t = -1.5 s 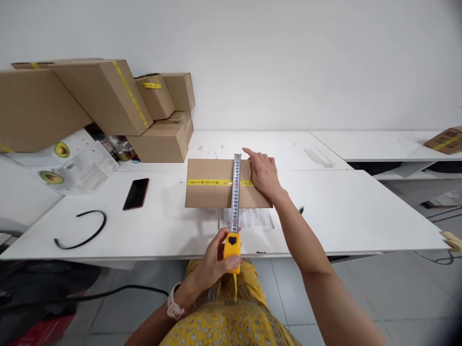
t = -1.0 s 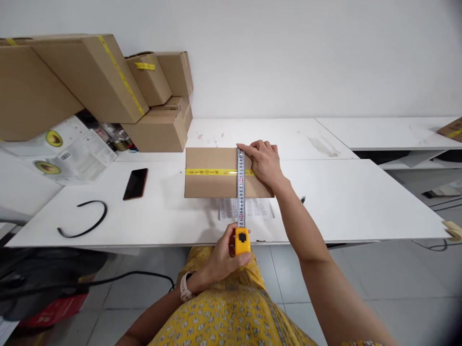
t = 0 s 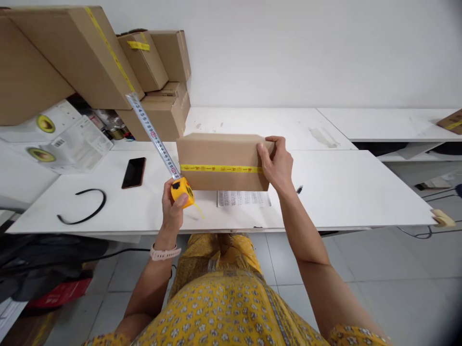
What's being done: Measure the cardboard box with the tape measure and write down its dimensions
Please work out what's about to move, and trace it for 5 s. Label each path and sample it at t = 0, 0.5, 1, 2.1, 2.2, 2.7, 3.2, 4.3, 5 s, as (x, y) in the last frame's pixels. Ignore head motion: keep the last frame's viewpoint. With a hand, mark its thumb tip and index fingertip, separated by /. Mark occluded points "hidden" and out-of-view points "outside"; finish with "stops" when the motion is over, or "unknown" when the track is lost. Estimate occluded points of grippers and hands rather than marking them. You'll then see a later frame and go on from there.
cardboard box with yellow tape: (222, 163) (223, 153) stops
yellow tape measure: (182, 191) (190, 186) (223, 251) (209, 144) (210, 145) (204, 150) stops
black and clear pen: (299, 190) (299, 190) hidden (301, 192) (300, 198) (262, 204) (247, 209) stops
left hand: (187, 192)/(179, 180) (200, 192)/(189, 179) (225, 269)/(235, 239) (213, 148)/(208, 133) (214, 149)/(211, 139) (234, 222)/(230, 202) (230, 228)/(229, 213) (234, 230)/(230, 212) (234, 230)/(230, 211)
right hand: (260, 144)/(264, 139) (261, 158)/(262, 152) (298, 187)/(292, 185) (299, 199)/(298, 192) (302, 198)/(298, 192) (269, 198)/(259, 202) (235, 202)/(237, 201) (233, 206)/(238, 212) (233, 206)/(238, 212)

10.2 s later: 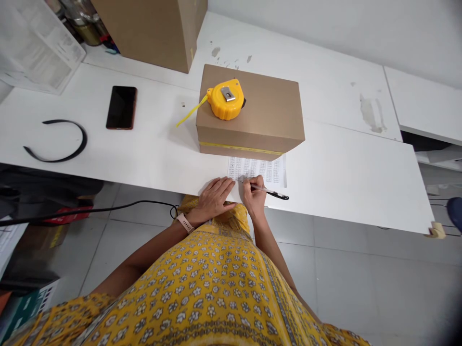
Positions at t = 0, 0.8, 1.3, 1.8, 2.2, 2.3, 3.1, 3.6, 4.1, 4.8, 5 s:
yellow tape measure: (227, 100) (227, 100) (228, 95) (258, 130) (175, 71) (169, 71) (174, 81) (168, 86) (155, 85) (255, 205) (264, 184)
black and clear pen: (265, 189) (308, 187) (290, 186) stops
left hand: (237, 202)/(236, 183) (236, 191)/(235, 176) (237, 115)/(223, 74) (271, 117)/(262, 109) (172, 45)/(174, 60) (166, 47)/(170, 61) (172, 64)/(178, 75) (166, 70)/(173, 81) (152, 67)/(162, 82) (268, 200)/(264, 188) (283, 178)/(277, 177)
right hand: (246, 179)/(249, 186) (309, 175)/(306, 170) (322, 179)/(322, 167) (312, 122)/(275, 143) (330, 93)/(321, 110) (320, 98)/(314, 113) (288, 99)/(286, 112) (286, 97)/(291, 115) (285, 99)/(293, 116) (279, 68)/(275, 86) (268, 62)/(265, 82)

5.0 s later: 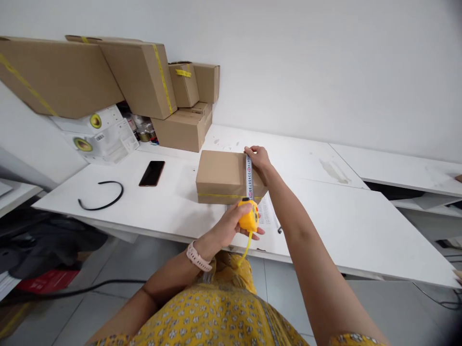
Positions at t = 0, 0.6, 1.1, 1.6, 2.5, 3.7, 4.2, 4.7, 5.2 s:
cardboard box with yellow tape: (230, 176) (230, 176) (235, 176) (241, 173) (237, 163) (234, 176) (239, 178) (251, 178) (251, 178)
yellow tape measure: (248, 215) (250, 210) (197, 199) (226, 205) (230, 219) (228, 230) (228, 230) (233, 256) (225, 180)
printed paper sheet: (263, 212) (263, 212) (263, 212) (263, 212) (263, 212) (263, 212) (263, 212) (263, 212) (243, 213)
left hand: (255, 206)/(258, 211) (259, 199)/(257, 204) (204, 195)/(197, 187) (236, 208)/(230, 193) (236, 222)/(234, 210) (232, 244)/(234, 223) (232, 244)/(234, 222) (236, 279)/(240, 235) (235, 196)/(225, 166)
right hand: (245, 148)/(246, 156) (242, 150)/(244, 157) (268, 178)/(265, 173) (267, 156)/(261, 158) (258, 153)/(248, 143) (253, 173)/(262, 158) (256, 200)/(260, 187) (304, 210)/(289, 206) (254, 234)/(254, 224)

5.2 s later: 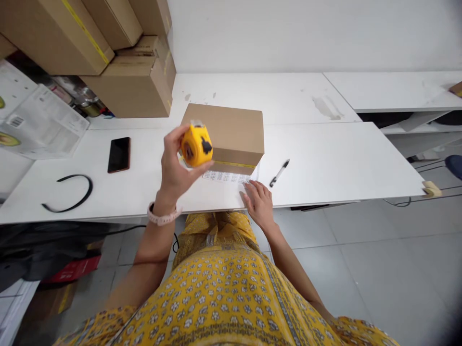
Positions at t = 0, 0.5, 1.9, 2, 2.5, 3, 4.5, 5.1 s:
yellow tape measure: (196, 146) (214, 126) stops
black and clear pen: (279, 173) (279, 173) (288, 174) (290, 174) (263, 191) (255, 193) (248, 193) (249, 193)
printed paper sheet: (230, 178) (230, 178) (243, 182) stops
left hand: (214, 163)/(190, 127) (224, 159)/(220, 127) (230, 205)/(230, 183) (230, 206)/(230, 183) (233, 208)/(231, 182) (228, 209)/(233, 200) stops
right hand: (246, 195)/(245, 185) (246, 195)/(242, 190) (286, 171)/(287, 167) (292, 171)/(289, 168) (276, 186)/(257, 184) (242, 190)/(243, 195) (239, 192)/(247, 202) (240, 191)/(248, 201)

